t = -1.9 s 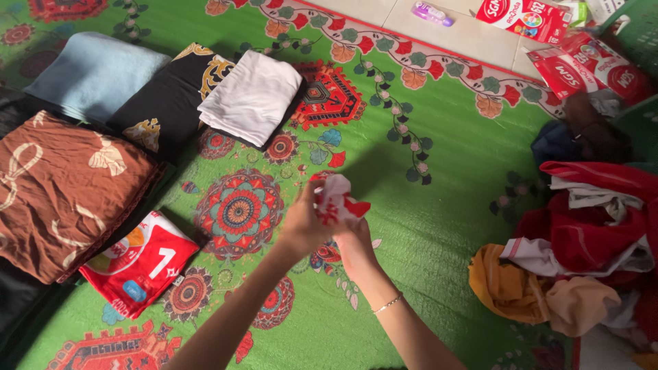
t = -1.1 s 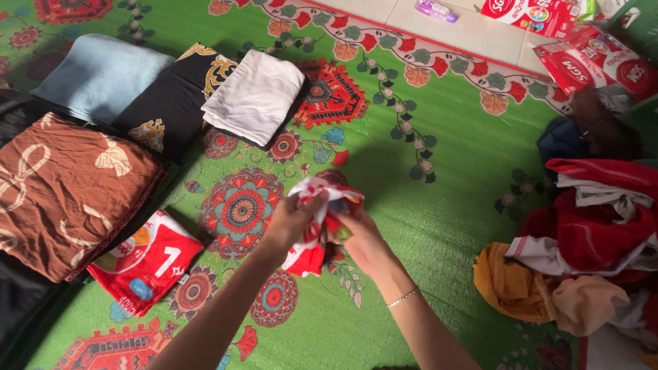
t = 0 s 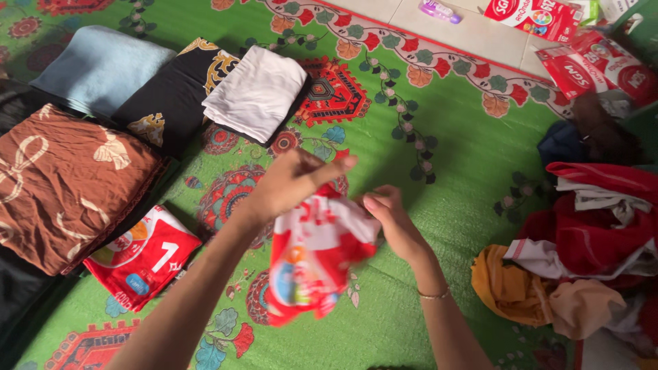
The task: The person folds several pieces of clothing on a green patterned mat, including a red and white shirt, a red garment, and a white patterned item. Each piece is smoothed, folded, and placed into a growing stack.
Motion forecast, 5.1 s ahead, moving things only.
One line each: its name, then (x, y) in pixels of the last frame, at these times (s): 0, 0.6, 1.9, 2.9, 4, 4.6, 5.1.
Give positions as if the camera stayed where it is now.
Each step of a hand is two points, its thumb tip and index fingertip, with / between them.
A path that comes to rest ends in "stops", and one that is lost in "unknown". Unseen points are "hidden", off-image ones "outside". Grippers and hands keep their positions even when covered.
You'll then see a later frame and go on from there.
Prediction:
red and white printed baby shorts: (314, 252) (345, 179) (341, 210) (365, 233) (329, 234) stops
left hand: (351, 164)/(328, 196) (307, 180)/(313, 167) (317, 180)/(326, 148) (361, 191)/(369, 200) (288, 264)/(282, 232) (296, 271)/(290, 236) (295, 272)/(290, 235)
right hand: (366, 194)/(362, 191) (372, 182)/(378, 168) (384, 214)/(382, 193) (373, 179)/(384, 165) (362, 210)/(367, 199) (390, 205)/(386, 211) (347, 215)/(363, 202)

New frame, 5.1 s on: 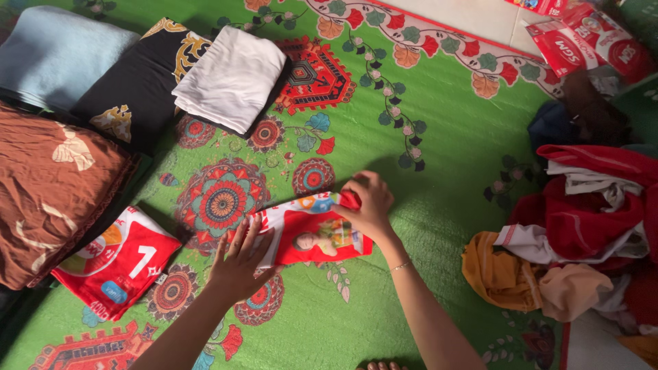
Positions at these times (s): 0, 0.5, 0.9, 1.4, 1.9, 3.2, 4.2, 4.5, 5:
red and white printed baby shorts: (311, 230) (313, 227) (311, 228) (302, 223) (304, 229) (304, 232) (287, 243) stops
left hand: (278, 269)/(271, 230) (277, 270)/(269, 233) (276, 272)/(266, 234) (273, 268)/(255, 227) (250, 258)/(259, 231) (266, 255)/(241, 250) (270, 249)/(268, 244) (280, 253)/(255, 251) (281, 261)/(273, 255)
right hand: (331, 207)/(348, 193) (369, 193)/(381, 186) (343, 253)/(370, 224) (339, 242)/(334, 226) (356, 246)/(349, 249) (351, 220)/(365, 220) (303, 233)/(300, 208) (289, 255)/(284, 223) (293, 244)/(300, 210)

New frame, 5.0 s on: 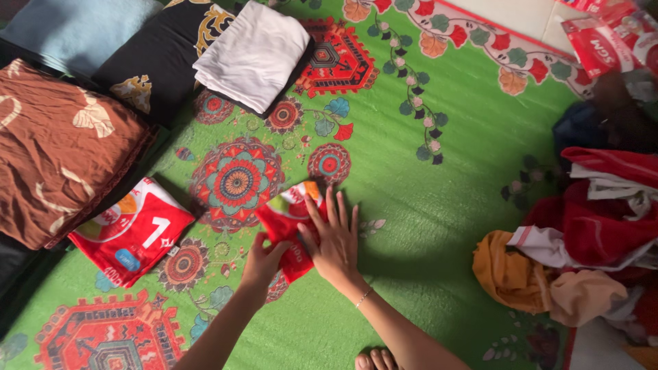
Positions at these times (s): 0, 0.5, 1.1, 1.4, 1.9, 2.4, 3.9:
red and white printed baby shorts: (292, 228) (200, 272) outside outside outside outside (2, 323)
left hand: (288, 242)/(281, 235) (241, 269)/(234, 251) (106, 337)/(105, 316) (45, 309)/(42, 298) (4, 300)/outside (59, 279)/(9, 276) (354, 229)/(352, 186)
right hand: (301, 226)/(311, 193) (297, 241)/(309, 246) (177, 279)/(189, 271) (112, 251)/(115, 248) (38, 257)/(17, 231) (68, 273)/(30, 248) (351, 234)/(362, 184)

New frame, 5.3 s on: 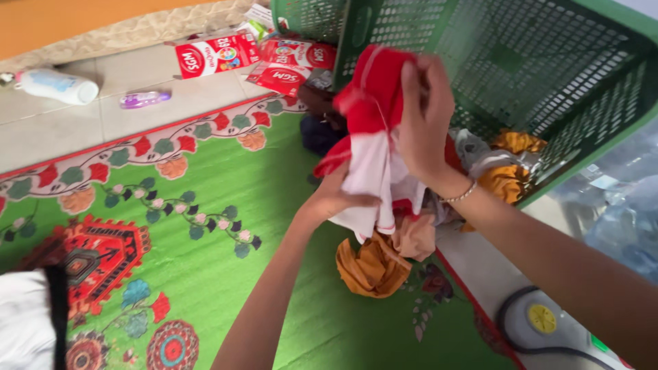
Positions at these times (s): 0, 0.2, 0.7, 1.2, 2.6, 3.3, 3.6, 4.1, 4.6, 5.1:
white shirt with red sleeves: (375, 144) (353, 162) (169, 298) outside outside outside outside outside outside outside
left hand: (381, 201)/(359, 150) (338, 205)/(337, 198) (156, 277)/(172, 271) outside outside outside outside outside outside outside
right hand: (411, 75)/(408, 81) (382, 64)/(377, 80) (195, 305)/(147, 253) (96, 327)/(87, 331) outside/(131, 368) (129, 356)/(117, 324) outside (101, 367)/outside (94, 353)/(95, 362) outside

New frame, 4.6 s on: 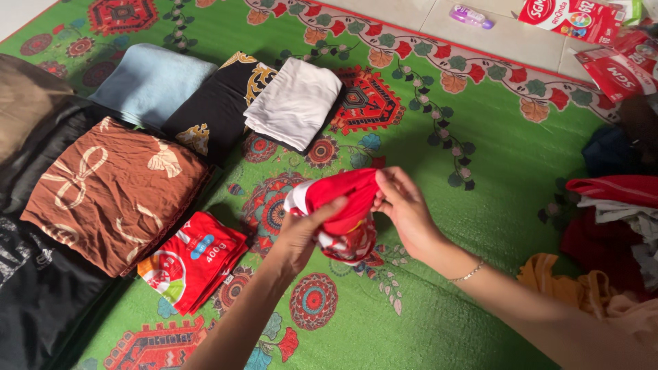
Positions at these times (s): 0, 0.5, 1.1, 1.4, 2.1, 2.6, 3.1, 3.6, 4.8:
white shirt with red sleeves: (339, 216) (336, 216) (345, 214) (345, 208) (343, 197) (344, 197) (355, 222) (353, 220) (352, 228)
left hand: (339, 206)/(337, 190) (320, 188)/(341, 189) (326, 201)/(316, 208) (273, 196)/(277, 208) (333, 235)/(328, 252) (338, 240)/(329, 243) (320, 216)/(332, 204) (280, 224)/(289, 231) (310, 236)/(313, 236)
right hand: (382, 178)/(375, 183) (372, 199)/(370, 193) (396, 169)/(396, 179) (429, 146)/(429, 160) (375, 194)/(380, 165) (368, 243)/(364, 223) (384, 216)/(378, 203) (389, 206)/(395, 195) (357, 223)/(347, 219)

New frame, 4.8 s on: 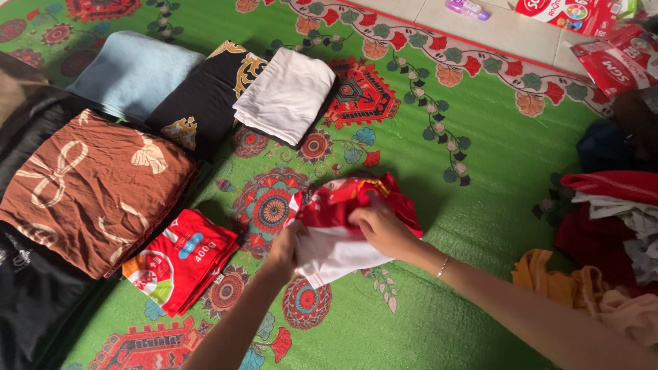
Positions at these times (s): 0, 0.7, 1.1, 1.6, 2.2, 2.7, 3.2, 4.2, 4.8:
white shirt with red sleeves: (350, 224) (357, 225) (357, 229) (348, 230) (347, 231) (346, 231) (350, 230) (345, 231) (333, 234)
left hand: (306, 230)/(310, 231) (330, 224)/(323, 235) (343, 227)/(334, 226) (325, 209)/(334, 210) (327, 211)/(338, 210) (328, 213)/(329, 213) (331, 204)/(341, 210) (313, 213)/(309, 228) (342, 236)/(334, 192)
right hand: (355, 219)/(345, 215) (354, 236)/(364, 229) (368, 215)/(370, 207) (367, 229)/(375, 221) (367, 205)/(364, 211) (353, 232)/(359, 229) (368, 190)/(370, 195) (390, 181)/(393, 182) (355, 206)/(358, 208)

